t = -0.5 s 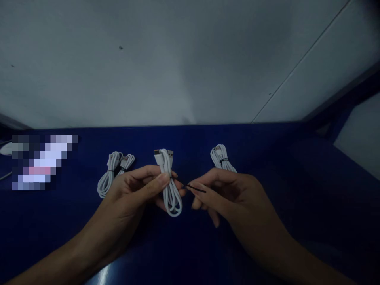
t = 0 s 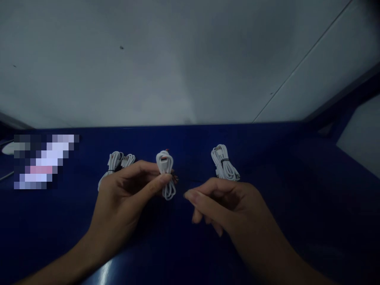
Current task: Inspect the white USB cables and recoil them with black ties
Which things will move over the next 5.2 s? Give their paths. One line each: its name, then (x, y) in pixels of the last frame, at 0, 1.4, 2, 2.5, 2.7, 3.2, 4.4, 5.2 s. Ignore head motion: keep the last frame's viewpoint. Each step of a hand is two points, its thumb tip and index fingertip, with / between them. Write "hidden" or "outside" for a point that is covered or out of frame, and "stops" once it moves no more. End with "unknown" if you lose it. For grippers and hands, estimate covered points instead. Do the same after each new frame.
coiled white USB cable: (167, 175) (173, 181) (172, 181) (171, 177) (172, 178) (171, 176) (170, 184) (163, 177)
black twist tie: (181, 190) (188, 184) (188, 184) (186, 183) (186, 184) (185, 185) (183, 191) (176, 203)
left hand: (173, 175)/(171, 176) (177, 183)/(174, 181) (177, 183)/(179, 178) (177, 180)/(176, 178) (177, 181)/(176, 180) (174, 180)/(173, 178) (174, 178)/(184, 177) (164, 164)/(174, 173)
right hand: (185, 191)/(189, 213) (202, 179)/(194, 186) (201, 179)/(193, 186) (198, 179)/(196, 188) (200, 179)/(193, 187) (196, 182)/(193, 188) (193, 190)/(188, 198) (185, 201)/(181, 208)

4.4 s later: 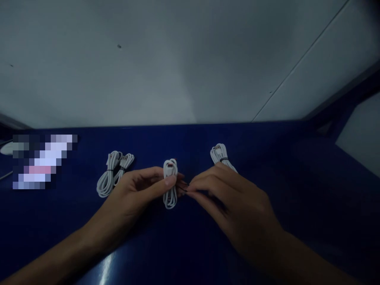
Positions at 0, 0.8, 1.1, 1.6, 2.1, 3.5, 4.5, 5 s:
coiled white USB cable: (170, 183) (163, 176) (151, 164) (150, 174) (151, 177) (145, 175) stops
black twist tie: (183, 190) (176, 201) (176, 207) (185, 189) (186, 186) (186, 181) hidden hidden
left hand: (174, 176)/(184, 176) (164, 162)/(174, 171) (145, 148)/(153, 155) (166, 166)/(165, 178) (170, 170)/(172, 189) (169, 169)/(167, 188) (164, 169)/(165, 184) (169, 172)/(167, 186)
right hand: (193, 188)/(189, 196) (186, 200)/(181, 207) (184, 204)/(180, 213) (195, 189)/(191, 198) (195, 190)/(187, 200) (196, 186)/(190, 188) (189, 190)/(194, 198) (193, 191)/(195, 214)

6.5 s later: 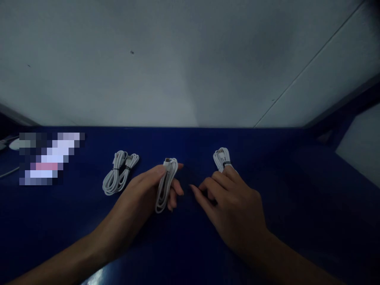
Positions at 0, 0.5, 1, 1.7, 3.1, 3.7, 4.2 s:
coiled white USB cable: (166, 184) (179, 196) (183, 195) (181, 198) (191, 201) (195, 199) (195, 199)
left hand: (167, 165)/(185, 170) (190, 190)/(190, 172) (182, 182)/(190, 176) (187, 189)/(182, 182) (183, 183)/(183, 176) (189, 191)/(189, 185) (184, 176)/(190, 201)
right hand: (199, 184)/(207, 198) (188, 191)/(189, 195) (192, 181)/(188, 189) (184, 194)/(176, 203) (187, 183)/(185, 203) (193, 176)/(184, 188) (197, 181)/(197, 205)

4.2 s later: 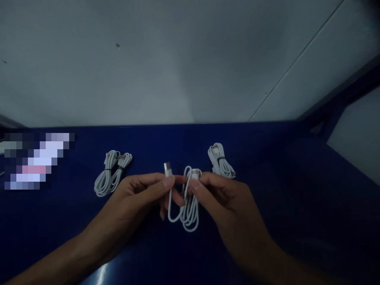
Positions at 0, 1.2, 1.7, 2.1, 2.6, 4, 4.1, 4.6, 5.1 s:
left hand: (175, 176)/(181, 201) (177, 180)/(181, 199) (180, 183)/(175, 210) (177, 179)/(175, 210) (177, 182)/(187, 192) (180, 183)/(182, 207) (179, 182)/(182, 204) (180, 183)/(181, 209) (180, 183)/(183, 209)
right hand: (189, 180)/(189, 205) (191, 172)/(186, 200) (189, 174)/(178, 199) (189, 177)/(182, 212) (188, 178)/(179, 210) (187, 180)/(182, 205) (188, 180)/(183, 204) (188, 180)/(180, 203) (188, 180)/(179, 207)

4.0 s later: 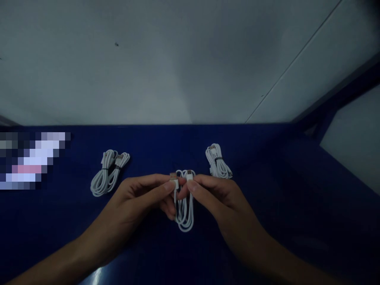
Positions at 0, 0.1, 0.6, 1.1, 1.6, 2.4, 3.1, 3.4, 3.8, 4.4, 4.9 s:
left hand: (177, 182)/(179, 206) (177, 182)/(180, 203) (177, 182)/(178, 208) (178, 182)/(180, 208) (177, 183)/(180, 204) (176, 184)/(180, 202) (178, 185)/(184, 199) (177, 183)/(182, 199) (178, 184)/(186, 192) (179, 183)/(185, 194) (179, 180)/(183, 200)

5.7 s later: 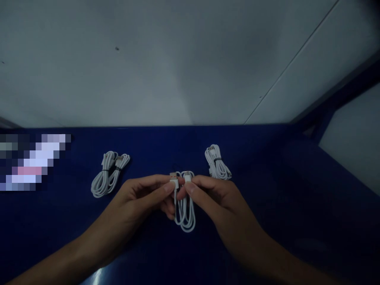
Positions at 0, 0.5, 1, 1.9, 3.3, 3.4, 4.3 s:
coiled white USB cable: (184, 201) (183, 204) (183, 209) (186, 206) stops
left hand: (178, 183)/(182, 200) (175, 185)/(178, 194) (177, 191)/(182, 187) (183, 192)/(185, 185) (183, 193)/(184, 189) (182, 195)/(184, 189) (179, 196)/(183, 188)
right hand: (182, 180)/(176, 205) (185, 175)/(169, 199) (176, 192)/(182, 211) (177, 188)/(190, 204) (177, 187)/(189, 204) (177, 187)/(189, 204) (178, 187)/(193, 205)

